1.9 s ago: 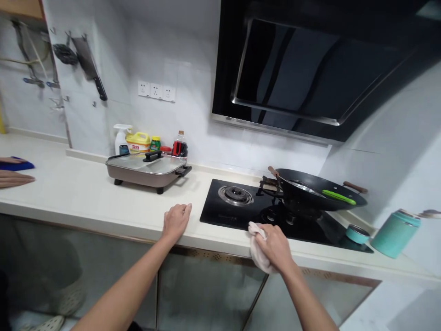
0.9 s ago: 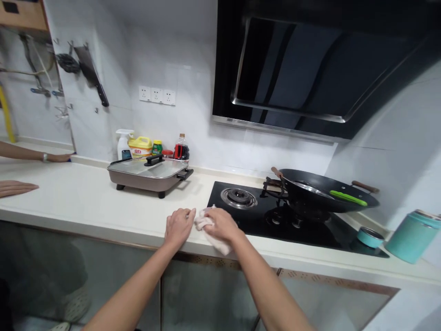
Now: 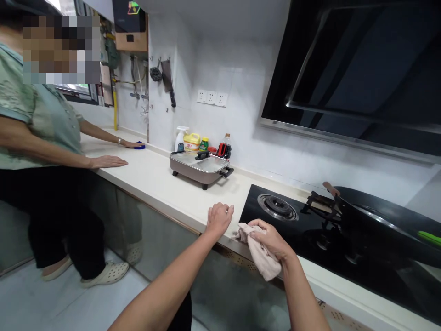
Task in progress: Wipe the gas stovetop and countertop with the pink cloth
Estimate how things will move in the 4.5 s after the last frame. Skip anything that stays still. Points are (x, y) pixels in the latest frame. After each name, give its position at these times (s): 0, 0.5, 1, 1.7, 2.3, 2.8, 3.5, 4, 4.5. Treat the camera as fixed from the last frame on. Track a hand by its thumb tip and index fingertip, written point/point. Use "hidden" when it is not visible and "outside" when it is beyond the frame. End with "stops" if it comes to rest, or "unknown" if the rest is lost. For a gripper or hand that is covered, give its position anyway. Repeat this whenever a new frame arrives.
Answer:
pink cloth: (260, 251) (265, 253) (257, 247) (251, 247) (267, 233) (265, 233) (262, 230) stops
left hand: (232, 207)/(230, 214) (231, 210)/(230, 215) (230, 210)/(230, 214) (229, 211)/(229, 215) (230, 211)/(230, 215) (249, 220)/(251, 217) (266, 239)/(268, 224) (263, 232)/(266, 222) (263, 233)/(265, 222)
right hand: (250, 235)/(248, 230) (257, 233)/(254, 231) (255, 232)/(258, 226) (260, 262)/(257, 238) (293, 232)/(293, 226) (292, 239)/(286, 236) (382, 279)/(365, 277) outside outside

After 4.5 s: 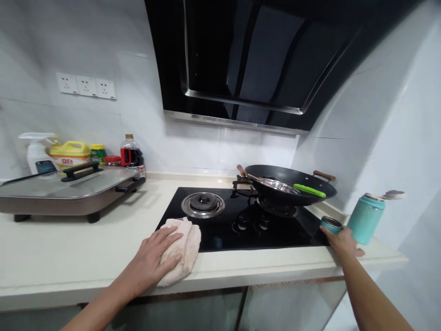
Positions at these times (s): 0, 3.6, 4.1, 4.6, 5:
small teal cup with steel interior: (331, 226) hidden outside (339, 235) (334, 232)

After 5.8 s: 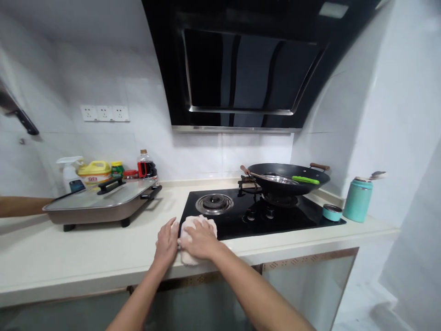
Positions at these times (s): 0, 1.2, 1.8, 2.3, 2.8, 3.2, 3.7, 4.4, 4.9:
pink cloth: (197, 236) (288, 228) (284, 230) (232, 248) (319, 233) (240, 247) (260, 251) (237, 254) (219, 257)
left hand: (176, 224)/(177, 219) (196, 238)/(191, 231) (198, 238)/(192, 231) (196, 236)/(191, 231) (198, 237)/(193, 232) (198, 235)/(193, 232) (198, 235)/(193, 232) (200, 236)/(195, 234) (220, 276)/(224, 255)
right hand: (180, 242)/(185, 227) (295, 228)/(287, 219) (282, 229)/(280, 219) (234, 254)/(224, 241) (319, 228)/(321, 226) (240, 254)/(242, 240) (266, 268)/(264, 249) unknown

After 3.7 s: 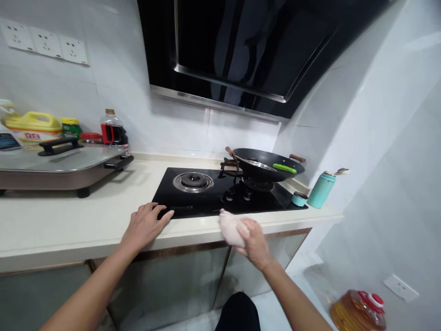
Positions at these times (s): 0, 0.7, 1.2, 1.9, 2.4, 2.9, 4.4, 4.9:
pink cloth: (232, 229) (210, 231) (191, 234) (197, 232) (131, 250) (15, 264) (53, 257) (98, 257)
left hand: (171, 213)/(166, 210) (173, 214)/(168, 211) (191, 252)/(197, 232) (223, 239)/(224, 228) (148, 269)/(154, 241) (42, 281)/(51, 246) (62, 279)/(74, 245) (107, 260)/(113, 241)

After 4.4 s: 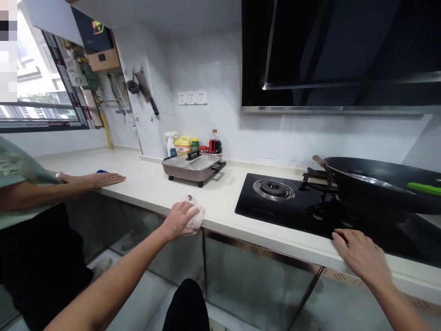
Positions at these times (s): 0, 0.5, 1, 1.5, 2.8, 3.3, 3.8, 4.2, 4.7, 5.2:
pink cloth: (192, 214) (210, 223) (286, 226) (259, 217) (223, 206) (220, 186) (238, 178) (234, 199) (245, 206) (247, 190)
left hand: (194, 229)/(199, 211) (214, 228)/(217, 216) (294, 230)/(291, 203) (271, 223)/(266, 209) (229, 205)/(226, 195) (226, 184)/(224, 180) (245, 177)/(242, 176) (239, 201)/(238, 195) (247, 216)/(254, 210) (254, 191)/(253, 186)

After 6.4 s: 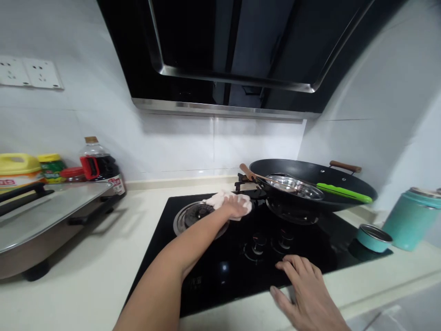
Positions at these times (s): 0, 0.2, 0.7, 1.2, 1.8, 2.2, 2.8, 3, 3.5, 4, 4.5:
pink cloth: (230, 204) (242, 215) (230, 235) (182, 269) (167, 267) (220, 244) (249, 218) (241, 224) (225, 261) (244, 300) (261, 296)
left hand: (248, 208)/(246, 200) (261, 225)/(260, 212) (250, 240)/(250, 230) (203, 287)/(202, 251) (188, 275)/(186, 246) (242, 248)/(241, 235) (270, 225)/(265, 214) (258, 229)/(257, 220) (258, 268)/(246, 239) (263, 311)/(251, 259) (144, 328)/(159, 288)
right hand: (275, 286)/(275, 271) (276, 285)/(276, 272) (274, 284)/(275, 271) (273, 284)/(275, 270) (273, 284)/(275, 272) (276, 282)/(275, 273) (284, 273)/(278, 276) (286, 272)/(279, 276) (284, 272)/(278, 273) (262, 278)/(254, 265) (264, 268)/(266, 259)

